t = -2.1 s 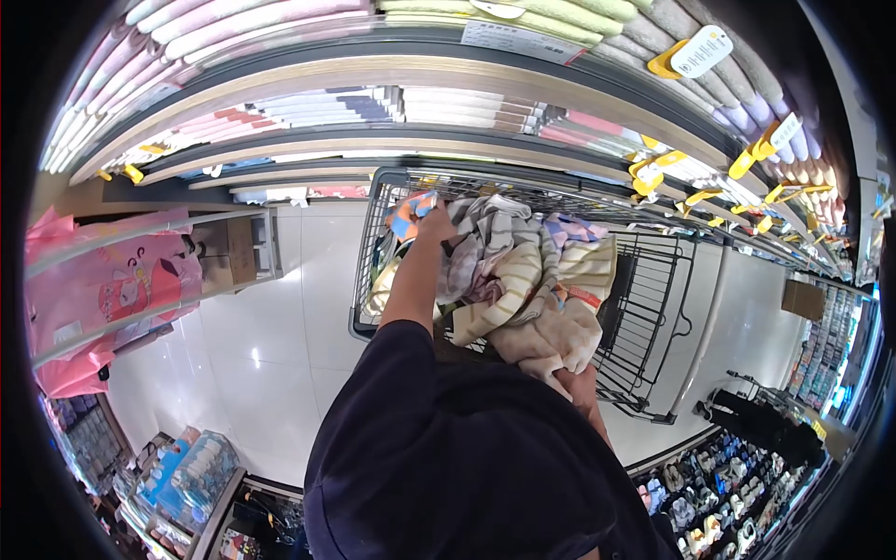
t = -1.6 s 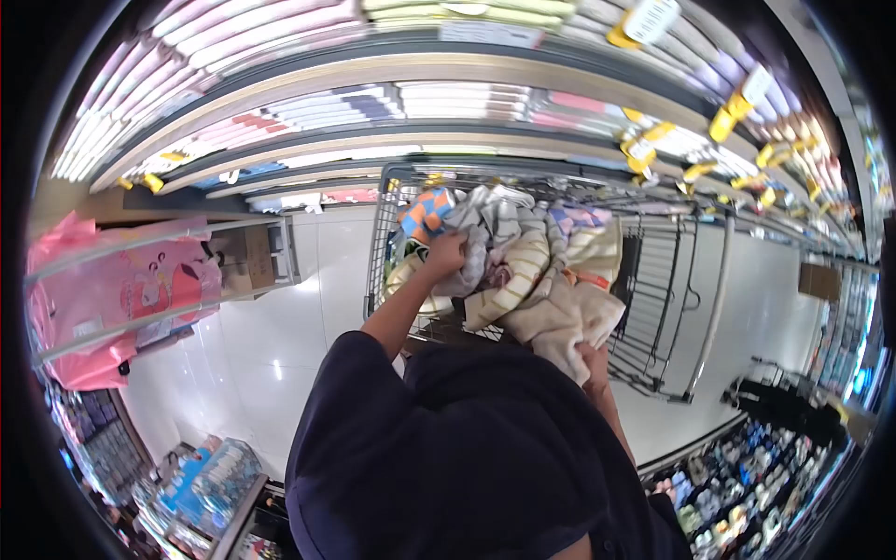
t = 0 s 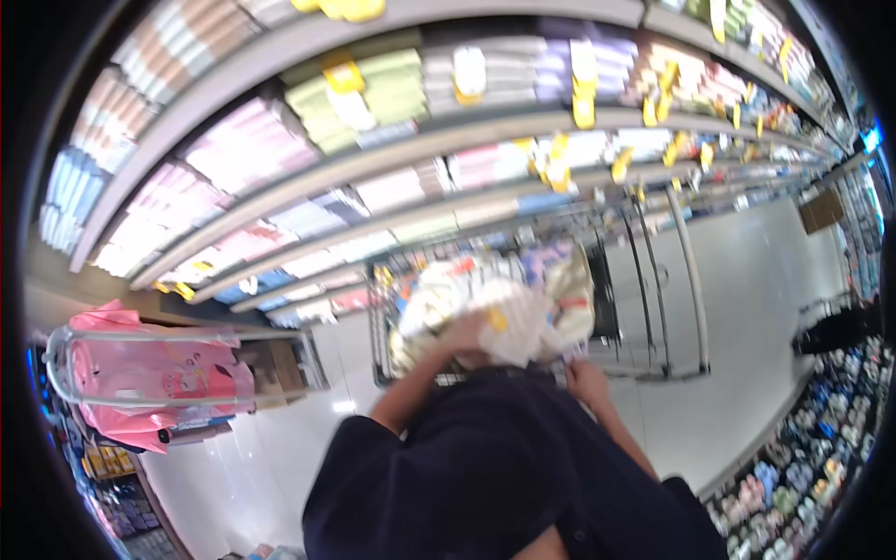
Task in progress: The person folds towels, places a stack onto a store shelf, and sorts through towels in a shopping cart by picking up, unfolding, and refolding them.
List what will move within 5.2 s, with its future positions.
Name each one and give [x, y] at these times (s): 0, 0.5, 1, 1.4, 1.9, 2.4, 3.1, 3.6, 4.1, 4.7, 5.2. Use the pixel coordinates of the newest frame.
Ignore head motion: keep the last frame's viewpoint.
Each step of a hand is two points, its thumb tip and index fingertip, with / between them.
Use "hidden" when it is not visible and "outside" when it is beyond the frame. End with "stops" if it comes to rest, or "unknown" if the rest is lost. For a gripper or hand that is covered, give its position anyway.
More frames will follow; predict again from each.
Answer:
beige checkered towel: [501, 330] [506, 333] [476, 340] [514, 323] [528, 324] [491, 352] [474, 352] [484, 332] [496, 321] stops
left hand: [489, 349]/[492, 314] [480, 310]/[482, 317] [488, 328]/[488, 310] [458, 299]/[467, 297] [494, 325]/[497, 287] [504, 327]/[507, 324] [472, 356]/[472, 349] [432, 311]/[429, 302] [438, 301]/[431, 290] [429, 291]/[422, 280] [440, 305]/[436, 294]
right hand: [567, 369]/[570, 368] [557, 360]/[564, 345] [510, 311]/[518, 282] [584, 283]/[567, 274] [590, 292]/[574, 272] [529, 338]/[531, 312] [499, 368]/[508, 355] [560, 325]/[564, 321] [577, 326]/[575, 313] [608, 310]/[608, 305] [593, 326]/[591, 321]

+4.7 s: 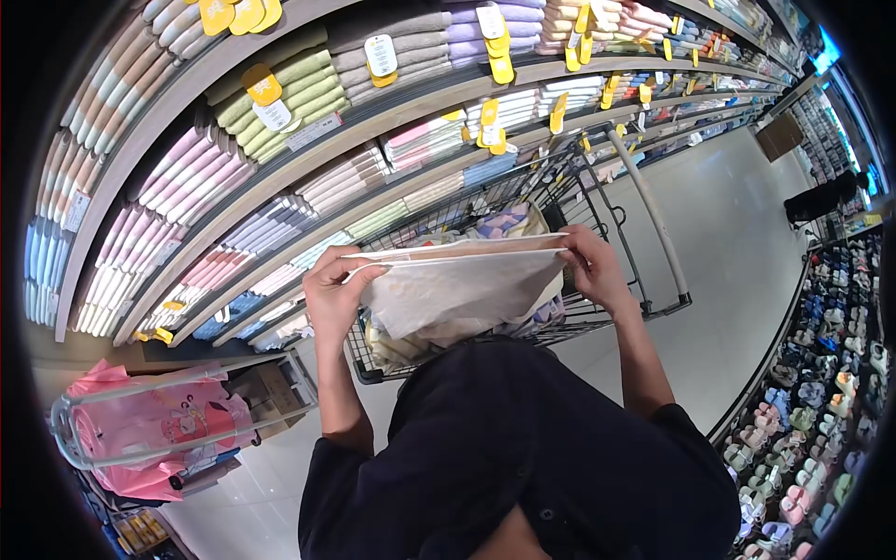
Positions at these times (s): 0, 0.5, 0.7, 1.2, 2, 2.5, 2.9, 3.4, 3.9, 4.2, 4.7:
beige checkered towel: [462, 287] [457, 284] [434, 310] [431, 341] [452, 349] [506, 361] [546, 324] [586, 329] [598, 328] [581, 321] [452, 305]
left hand: [379, 270]/[370, 261] [392, 282]/[386, 271] [386, 299]/[378, 289] [399, 370]/[388, 343] [448, 384]/[448, 367] [537, 392]/[539, 377] [567, 313]/[561, 303] [570, 349]/[558, 343] [560, 352]/[544, 349] [522, 346]/[513, 344] [378, 304]/[375, 313]
right hand: [562, 253]/[560, 248] [550, 272]/[547, 267] [527, 316]/[521, 315] [488, 344]/[481, 339] [476, 359]/[471, 355] [522, 354]/[517, 348] [593, 311]/[593, 305] [640, 292]/[638, 291] [658, 292]/[657, 292] [643, 283]/[641, 283] [530, 274]/[530, 275]

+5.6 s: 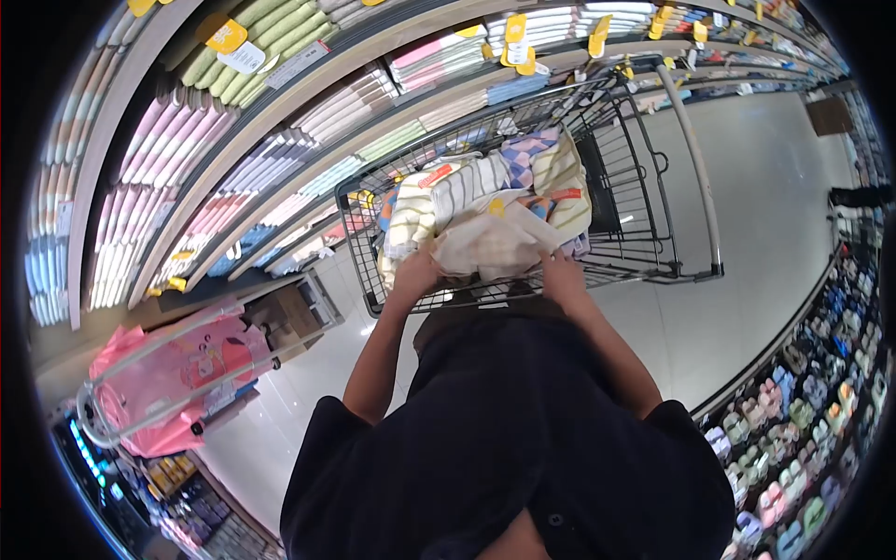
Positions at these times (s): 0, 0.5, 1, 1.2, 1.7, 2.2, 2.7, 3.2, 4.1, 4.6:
gray and white checkered towel: hidden hidden [439, 230] [438, 232] [397, 216] [458, 205] [531, 196] [536, 205] [547, 198] [547, 198]
yellow striped towel: [417, 203] [422, 199] [484, 195] [474, 185] [469, 190] [469, 190] [469, 190] [472, 191] [470, 181] [470, 181]
yellow striped towel: hidden [411, 267] [411, 267] [411, 267] [411, 267] [411, 267] [411, 267] [411, 267] [416, 273] [444, 279]
left hand: [444, 263]/[440, 250] [408, 219]/[389, 207] [487, 251]/[480, 226] [487, 256]/[474, 228] [380, 234]/[386, 226] [431, 226]/[438, 215] [465, 236]/[468, 232] [507, 219]/[477, 213] [454, 251]/[447, 241] [439, 258]/[438, 250]
right hand: [542, 270]/[543, 254] [540, 271]/[536, 261] [502, 210]/[510, 192] [466, 207]/[468, 179] [513, 191]/[510, 181] [480, 201]/[467, 195] [555, 193]/[556, 174] [559, 224]/[565, 196] [459, 206]/[458, 192] [473, 264]/[448, 253]

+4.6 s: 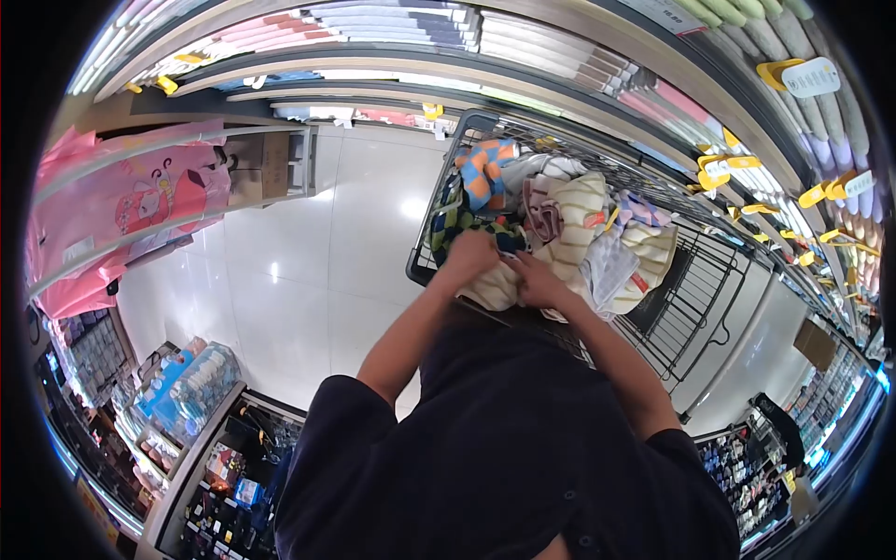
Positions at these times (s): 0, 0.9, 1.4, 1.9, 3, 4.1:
beige checkered towel: [554, 294] [554, 294] [554, 294] [554, 294] [562, 285] [571, 315]
yellow striped towel: [577, 221] [577, 221] [577, 221] [577, 221] [538, 185] [543, 196]
yellow striped towel: [490, 284] [500, 267] stops
orange and blue checkered towel: [484, 172] [523, 237] [519, 231] [521, 176] [527, 161] [527, 161]
gray striped towel: [543, 171] [543, 171] [543, 171] [543, 171] [597, 197] [599, 186]
left hand: [492, 252]/[494, 241] [510, 258]/[528, 244] [498, 242]/[508, 223] [505, 183]/[505, 150] [568, 221]/[574, 197] [574, 294]/[579, 298]
right hand: [520, 283]/[504, 254] [543, 218]/[534, 214] [539, 256]/[533, 244] [587, 267]/[605, 248] [566, 281]/[576, 263] [553, 274]/[557, 274]

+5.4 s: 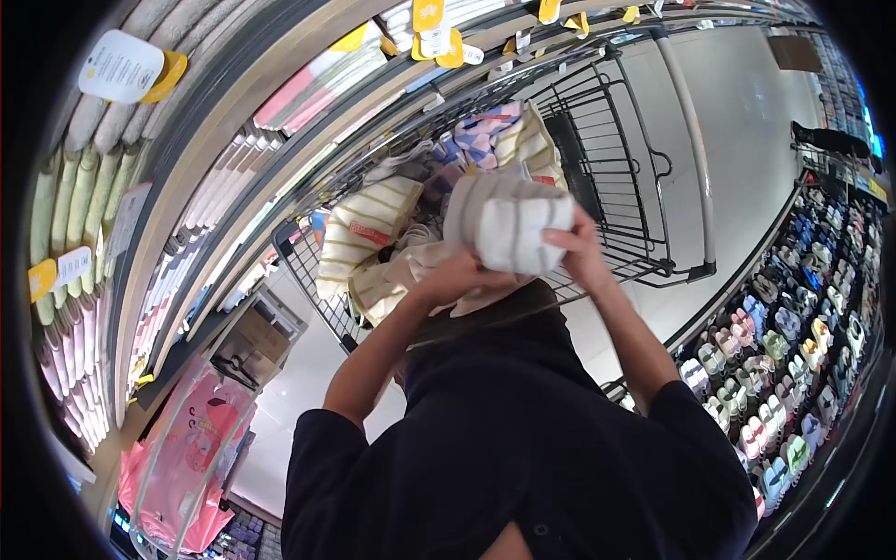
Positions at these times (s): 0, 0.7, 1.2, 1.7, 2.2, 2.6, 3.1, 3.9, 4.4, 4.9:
beige checkered towel: [455, 280] [465, 268] [479, 267] [498, 269] [503, 275] [462, 269] [543, 275] [517, 259] [503, 258] [503, 258]
beige towel with yellow tag: [552, 247] [552, 247] [552, 247] [552, 247] [552, 247] [491, 244] [540, 262] [572, 234] [576, 211] [576, 211]
gray and white checkered towel: [511, 194] [511, 194] [511, 194] [511, 194] [511, 194] [511, 194] [511, 194] [511, 194] [501, 178] [615, 216]
gray and white striped towel: [510, 224] [587, 240] [582, 234] [590, 235] [593, 238] [593, 238] [593, 238] hidden hidden hidden
green and navy checkered towel: hidden hidden hidden hidden hidden hidden hidden [355, 284] [391, 232] [414, 216]
left hand: [499, 279]/[511, 268] [449, 267]/[443, 244] [455, 273]/[440, 257] [462, 298]/[455, 280] [479, 316]/[476, 300] [403, 274]/[399, 265] [519, 305]/[514, 295] [336, 280]/[323, 271] [422, 229]/[424, 207] [520, 164]/[478, 128]
right hand: [544, 235]/[541, 203] [533, 254]/[535, 225] [537, 239]/[547, 226] [573, 251]/[581, 235] [496, 232]/[483, 218] [476, 207]/[474, 186] [563, 287]/[556, 272] [588, 245]/[592, 208] [499, 201]/[505, 177] [618, 253]/[617, 227]

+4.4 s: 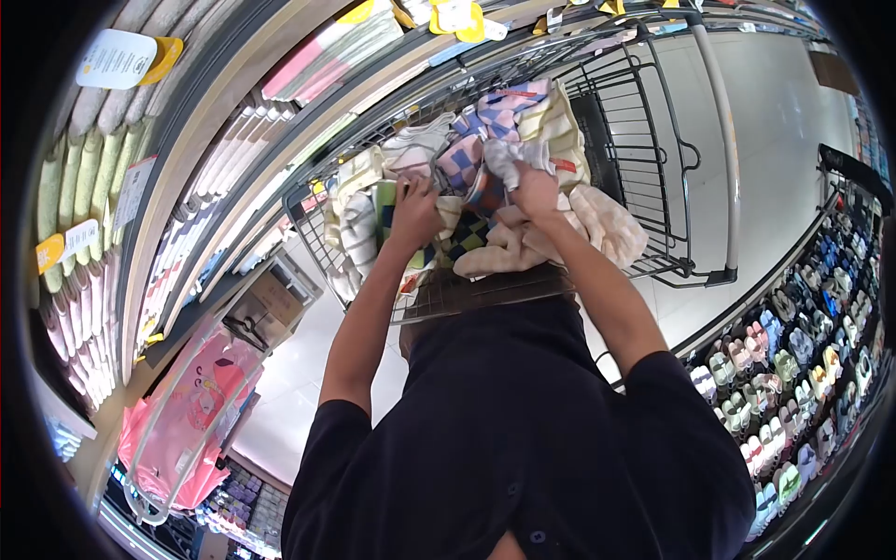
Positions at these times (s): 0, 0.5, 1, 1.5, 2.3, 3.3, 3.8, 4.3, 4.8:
gray and white checkered towel: [515, 161] [627, 208] [609, 220] [613, 215] [613, 215] [610, 214] [607, 226] [601, 231] [612, 237]
yellow striped towel: [557, 140] [557, 140] [498, 164] [502, 123] [422, 145] [489, 150] [409, 251] [448, 279] [448, 279]
green and navy checkered towel: [392, 210] [415, 195] [415, 195] [415, 195] [415, 195] [415, 195] hidden hidden hidden
pink and blue checkered towel: [487, 126] [500, 113] [500, 110] [404, 168] stops
pink and blue checkered towel: hidden hidden [550, 155] [550, 155] [550, 155] [532, 175] [517, 183] stops
pink striped towel: hidden hidden hidden hidden [521, 159] [440, 149] [331, 222] [348, 244] [348, 244]
cream and yellow striped towel: hidden hidden hidden hidden hidden hidden [483, 139] [467, 148] [367, 214]
left hand: [430, 207]/[434, 186] [537, 149]/[497, 109] [462, 185]/[458, 176] [519, 175]/[531, 152] [472, 190]/[461, 184] [438, 171]/[437, 152] [373, 263]/[357, 228] [457, 188]/[452, 173] [390, 204]/[385, 188]
right hand: [511, 185]/[519, 160] [627, 251]/[628, 223] [600, 264]/[606, 235] [603, 259]/[608, 232] [603, 254]/[608, 228] [605, 255]/[609, 229] [606, 256]/[606, 234] [609, 261]/[607, 238] [614, 263]/[612, 239]

